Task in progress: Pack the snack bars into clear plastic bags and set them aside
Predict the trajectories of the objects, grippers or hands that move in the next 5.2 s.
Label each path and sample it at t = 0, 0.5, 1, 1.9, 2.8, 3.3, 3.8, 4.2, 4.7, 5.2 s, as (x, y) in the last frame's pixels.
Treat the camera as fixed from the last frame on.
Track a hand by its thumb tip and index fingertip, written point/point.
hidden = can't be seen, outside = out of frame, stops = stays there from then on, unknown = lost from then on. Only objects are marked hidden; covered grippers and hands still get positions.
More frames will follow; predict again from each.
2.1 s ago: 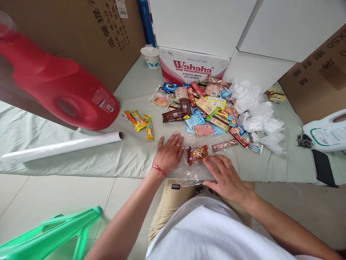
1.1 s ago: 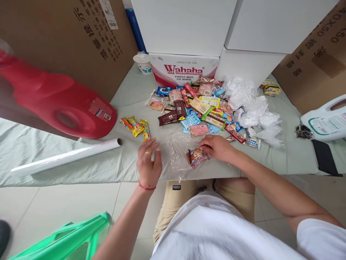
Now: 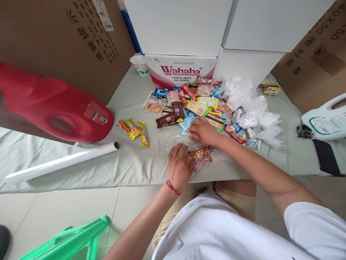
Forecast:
clear plastic wrap sheet: (196, 150) (196, 151) (198, 151) (197, 153) (204, 155) (206, 154) (202, 153) (200, 157) (203, 165) (194, 164)
pink snack packet: (197, 133) (197, 133) (197, 133) (197, 133) (197, 133) (200, 129) (202, 119) stops
left hand: (192, 157)/(195, 154) (192, 159)/(196, 155) (193, 160)/(196, 154) (193, 161)/(196, 156) (194, 162)/(196, 155) (194, 161)/(196, 155) (195, 161)/(197, 156) (196, 162)/(198, 156) (195, 159)/(194, 162) (183, 155)/(184, 159)
right hand: (190, 135)/(189, 134) (188, 137)/(186, 137) (187, 138)/(186, 135) (186, 142)/(187, 142) (208, 127)/(201, 124) (202, 133)/(203, 129) (199, 140)/(198, 141) (219, 159)/(219, 162) (204, 165)/(209, 168) (208, 170)/(196, 165)

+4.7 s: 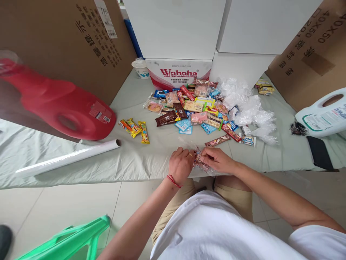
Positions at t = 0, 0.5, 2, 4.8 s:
orange-brown snack packet: (199, 157) (196, 159) (210, 158) (264, 87)
clear plastic wrap sheet: (200, 160) (191, 160) (219, 160) (265, 85)
left hand: (192, 155)/(191, 158) (181, 151)/(182, 155) (204, 163)/(208, 159) (178, 159)/(179, 157)
right hand: (200, 159)/(205, 162) (205, 165)/(193, 161) (224, 152)/(224, 155) (272, 91)/(270, 94)

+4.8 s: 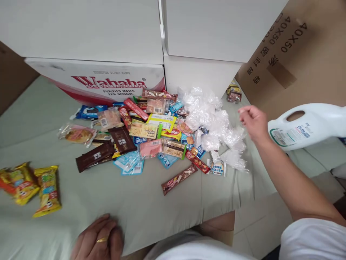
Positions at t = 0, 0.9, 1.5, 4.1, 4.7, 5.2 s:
clear plastic wrap sheet: hidden (169, 208) (161, 218) (148, 214) (154, 218) (155, 213)
bunch of crumpled clear plastic: (210, 123) (210, 123) (210, 123) (210, 123) (210, 123) (205, 110)
left hand: (116, 227)/(117, 224) (135, 231)/(156, 214) (149, 224)/(151, 223) (139, 208)/(132, 219) (138, 212)/(136, 215) (137, 212)/(137, 214)
right hand: (241, 110)/(238, 113) (175, 216)/(180, 211) (165, 233)/(172, 220) (230, 202)/(228, 199) (238, 169)/(243, 159) (215, 125)/(215, 121)

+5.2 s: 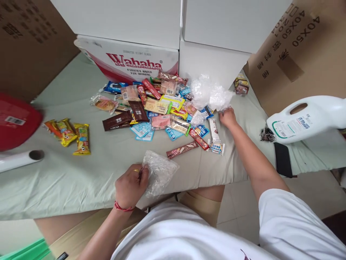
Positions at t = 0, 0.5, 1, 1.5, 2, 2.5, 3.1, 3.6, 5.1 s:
clear plastic wrap sheet: (159, 172) (160, 173) (160, 174) (160, 173) (160, 174) (155, 171) (156, 164) (158, 164) (142, 181)
bunch of crumpled clear plastic: (211, 94) (213, 97) (215, 101) (215, 103) (215, 88) (212, 96) stops
left hand: (145, 167)/(144, 171) (145, 167)/(145, 171) (145, 168)/(146, 172) (145, 168)/(146, 172) (144, 168)/(146, 172) (140, 167)/(141, 171) (127, 181)/(116, 173) (157, 183)/(153, 173) (120, 174)/(128, 175)

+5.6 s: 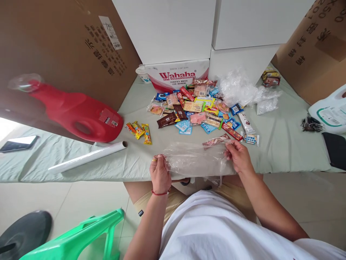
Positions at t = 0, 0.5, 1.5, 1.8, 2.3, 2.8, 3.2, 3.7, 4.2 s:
clear plastic wrap sheet: (195, 159) (197, 155) (185, 154) (188, 153) (193, 156) (204, 153) (206, 156) (195, 155) (201, 158)
long red-brown wafer stick packet: (216, 141) (213, 142) (231, 121) stops
left hand: (162, 152)/(163, 158) (171, 151)/(170, 155) (174, 160)/(173, 152) (176, 171)/(175, 160) (179, 159)/(182, 153) (158, 166)/(163, 161) (177, 145)/(186, 141) (172, 143)/(179, 140) (180, 151)/(181, 141)
right hand: (224, 142)/(226, 145) (209, 140)/(208, 132) (212, 151)/(206, 144) (219, 146)/(212, 144) (214, 156)/(216, 159) (231, 134)/(230, 133) (179, 166)/(182, 163) (197, 167)/(195, 168) (213, 124)/(215, 118)

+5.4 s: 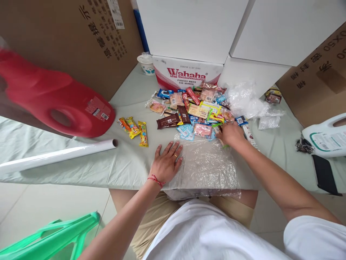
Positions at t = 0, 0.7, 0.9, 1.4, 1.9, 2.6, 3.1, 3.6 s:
green-ended cracker bar: (199, 111) (192, 109) (193, 112) (200, 148) (196, 156) (199, 159) (205, 158) (205, 158)
green-ended cracker bar: (220, 134) (211, 143) (208, 145) (200, 154) (196, 160) (199, 162) (205, 162) (205, 162)
left hand: (181, 158)/(184, 147) (181, 158)/(183, 147) (181, 158)/(183, 147) (181, 158)/(184, 146) (181, 158)/(183, 146) (181, 158)/(183, 146) (176, 182)/(177, 163) (175, 174)/(178, 174)
right hand: (217, 134)/(223, 129) (195, 117)/(196, 105) (199, 116)/(197, 104) (207, 157)/(197, 141) (200, 164)/(196, 150) (204, 166)/(200, 154) (223, 198)/(217, 180) (233, 171)/(225, 171)

